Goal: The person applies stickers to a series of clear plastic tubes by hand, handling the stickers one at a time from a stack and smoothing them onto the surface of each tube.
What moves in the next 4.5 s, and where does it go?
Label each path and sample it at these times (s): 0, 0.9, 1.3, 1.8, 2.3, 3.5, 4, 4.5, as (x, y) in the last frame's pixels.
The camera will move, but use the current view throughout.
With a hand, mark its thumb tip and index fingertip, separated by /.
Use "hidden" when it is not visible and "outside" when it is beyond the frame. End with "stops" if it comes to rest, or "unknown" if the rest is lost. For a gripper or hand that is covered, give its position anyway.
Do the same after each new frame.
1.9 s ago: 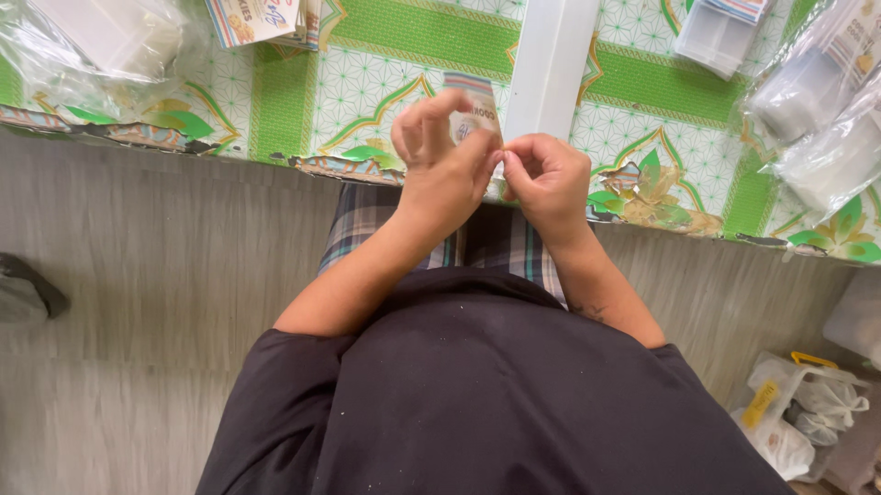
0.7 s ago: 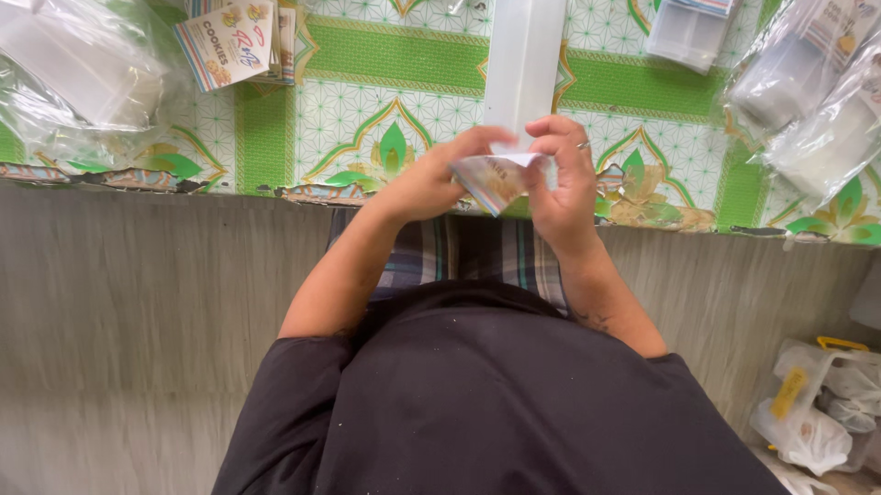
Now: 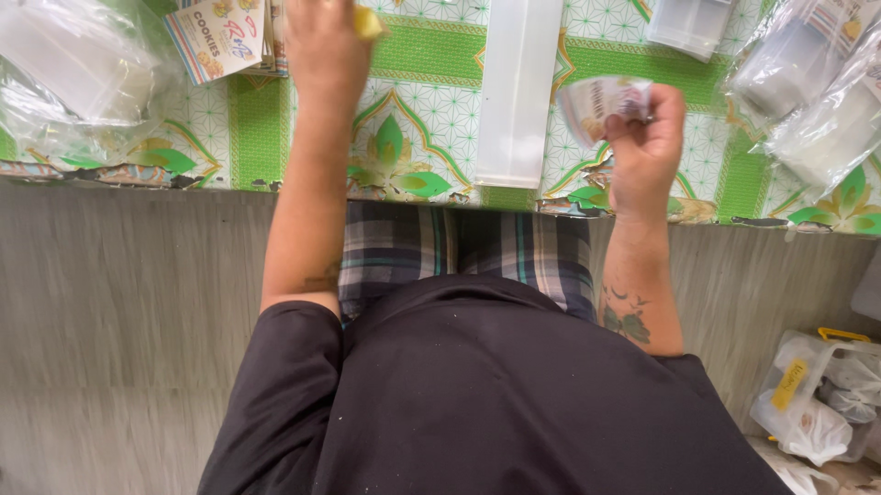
cookies label sticker: (603, 107) (531, 83) (530, 111) (516, 80) (510, 91) hidden outside outside
yellow backing paper: (366, 23) (375, 45) (375, 45) (375, 45) (375, 45) (375, 45) (375, 45) (365, 38)
clear flat plastic tube: (519, 80) (519, 80) (519, 80) (519, 80) (519, 80) hidden outside outside
left hand: (373, 32)/outside (486, 129)/(471, 109) (497, 115)/(480, 108) (490, 97)/(477, 96) (488, 106)/(472, 87) (447, 137)/(458, 95) (386, 93)/(375, 45) (392, 81)/(385, 30)
right hand: (606, 112)/(632, 98) (547, 86)/(558, 77) (532, 98)/(559, 80) (534, 107)/(547, 113) (523, 117)/(550, 106) (707, 80)/(707, 88) (728, 27)/(717, 25) (681, 94)/(727, 12)

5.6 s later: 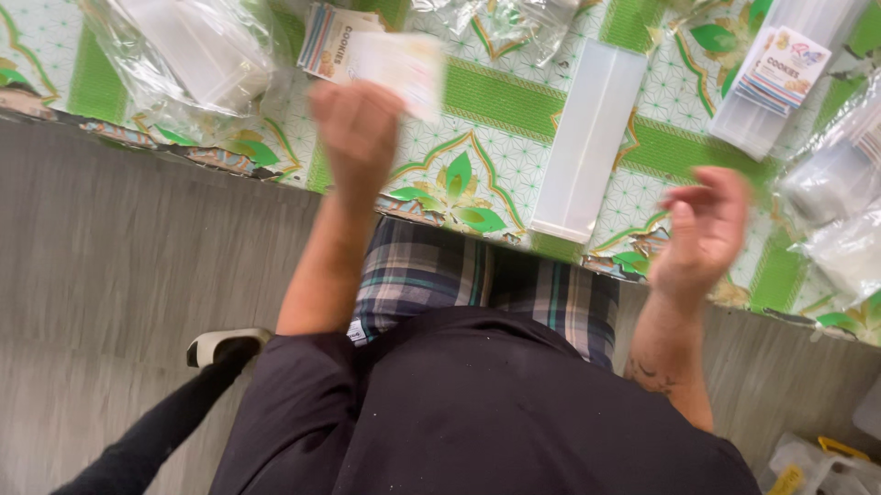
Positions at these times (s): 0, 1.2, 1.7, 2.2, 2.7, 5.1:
cookies label sticker: (392, 71) (555, 215) (554, 224) (549, 236) (544, 231) (622, 202)
stack of cookies stickers: (337, 44) (426, 84) (414, 100) stops
left hand: (395, 103)/(399, 106) (447, 129)/(439, 53) (554, 214)/(572, 187) (552, 227)/(588, 196) (539, 211)/(570, 200) unknown
right hand: (666, 202)/(695, 167) (575, 223)/(583, 212) (606, 229)/(600, 221) (574, 235)/(575, 233) (588, 228)/(583, 217) (637, 202)/(658, 194)

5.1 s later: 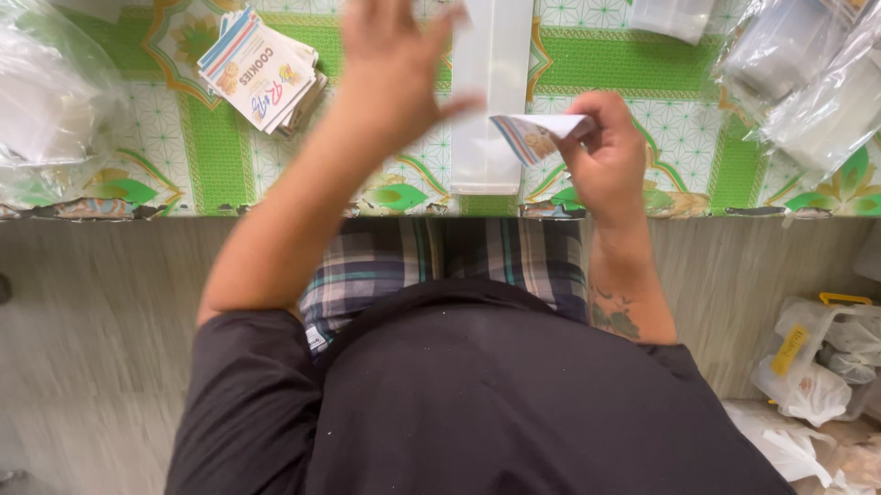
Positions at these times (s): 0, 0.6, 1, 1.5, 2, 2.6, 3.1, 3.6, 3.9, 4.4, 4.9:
cookies label sticker: (537, 135) (501, 104) (476, 100) (473, 99) (472, 103) (460, 105) (557, 31) outside stops
clear flat plastic tube: (491, 83) (491, 83) (491, 83) (491, 83) (491, 83) (441, 92) (538, 40) outside stops
cookies label sticker: (262, 76) (262, 76) (262, 76) (262, 76) (262, 76) (262, 76) (262, 76) (261, 72) (261, 69) (261, 65) (383, 108)
right hand: (553, 130)/(573, 114) (505, 114)/(523, 119) (489, 115)/(510, 123) (486, 120)/(506, 82) (478, 203)/(484, 154) (499, 166)/(493, 163) outside (710, 32)/outside (668, 103)/(691, 33) (630, 136)/(660, 74) (557, 153)/(555, 125)

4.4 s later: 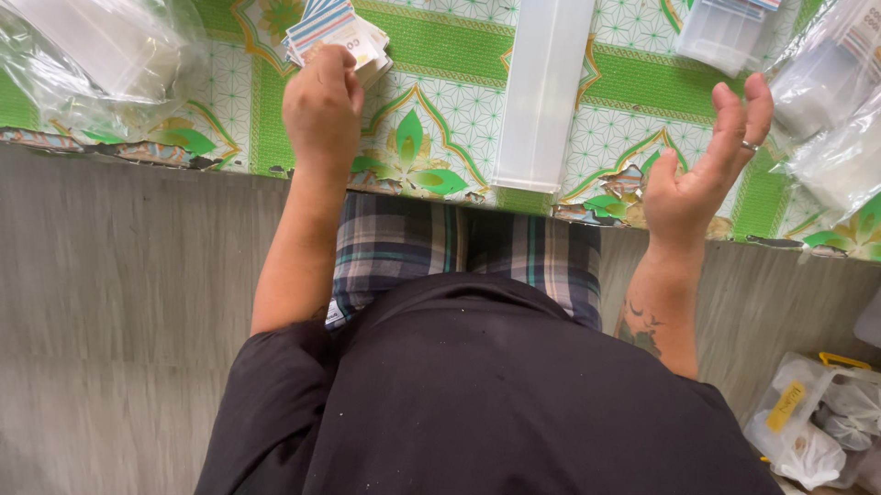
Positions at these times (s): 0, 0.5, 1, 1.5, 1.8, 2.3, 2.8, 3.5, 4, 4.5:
cookies label sticker: (344, 45) (451, 96) (542, 135) (518, 150) (520, 168) (516, 190) (520, 163) (529, 125) (520, 143) (516, 172)
left hand: (350, 75)/(348, 68) (446, 129)/(450, 131) (520, 188)/(524, 187) (518, 156)/(525, 96) (514, 165)/(536, 124) (511, 186)/(544, 170) (505, 169)/(520, 160) (532, 170)/(519, 160) (528, 174)/(520, 165) (513, 153)/(520, 139)
right hand: (673, 152)/(711, 97) (605, 157)/(607, 132) (567, 133)/(572, 127) (568, 151)/(556, 143) (550, 159)/(549, 155) (546, 168)/(539, 168) (549, 162)/(546, 158) (542, 161)/(544, 161) (544, 163)/(544, 160) (532, 160)/(548, 156)

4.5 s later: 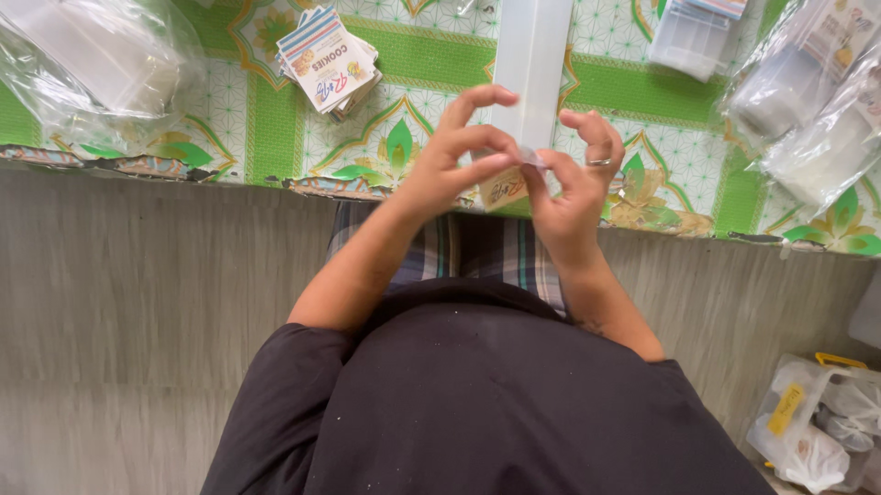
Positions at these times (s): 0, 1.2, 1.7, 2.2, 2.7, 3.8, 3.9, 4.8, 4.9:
cookies label sticker: (504, 179) (548, 134) (558, 72) (492, 87) (541, 99) (515, 115) (517, 115) (520, 121) (520, 122)
clear flat plastic tube: (530, 76) (530, 76) (530, 76) (524, 121) stops
right hand: (519, 167)/(533, 163) (589, 133)/(579, 114) (578, 111)/(645, 62) (556, 152)/(582, 109) (543, 123)/(565, 120) (530, 132)/(545, 119) (536, 131)/(544, 112) (518, 196)/(511, 180) (531, 183)/(522, 174)

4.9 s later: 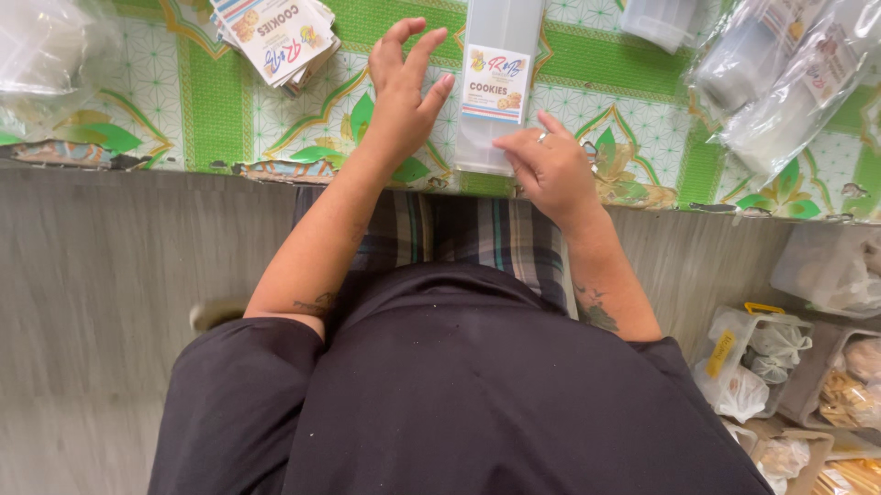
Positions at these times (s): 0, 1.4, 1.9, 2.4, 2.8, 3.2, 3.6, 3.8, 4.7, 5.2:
cookies label sticker: (496, 84) outside outside hidden hidden hidden hidden hidden hidden hidden
clear flat plastic tube: (497, 76) (698, 7) stops
cookies label sticker: (278, 36) (297, 17) (467, 141) (463, 133) (459, 144) (471, 151) (467, 152) (460, 143) (478, 172) (703, 67)
left hand: (447, 83)/(439, 36) (296, 26)/(297, 28) (466, 131)/(461, 84) (448, 123)/(447, 79) (451, 137)/(448, 88) (455, 147)/(470, 141) (445, 141)/(464, 135) (437, 133)/(454, 127) (444, 174)/(462, 147) unknown
right hand: (508, 153)/(500, 143) (648, 53)/(677, 8) (489, 126)/(483, 107) (516, 127)/(505, 119) (497, 135)/(500, 131) (494, 144)/(489, 136) (507, 148)/(488, 143) (501, 144)/(494, 139) (499, 152)/(503, 151) (680, 95)/(699, 78)

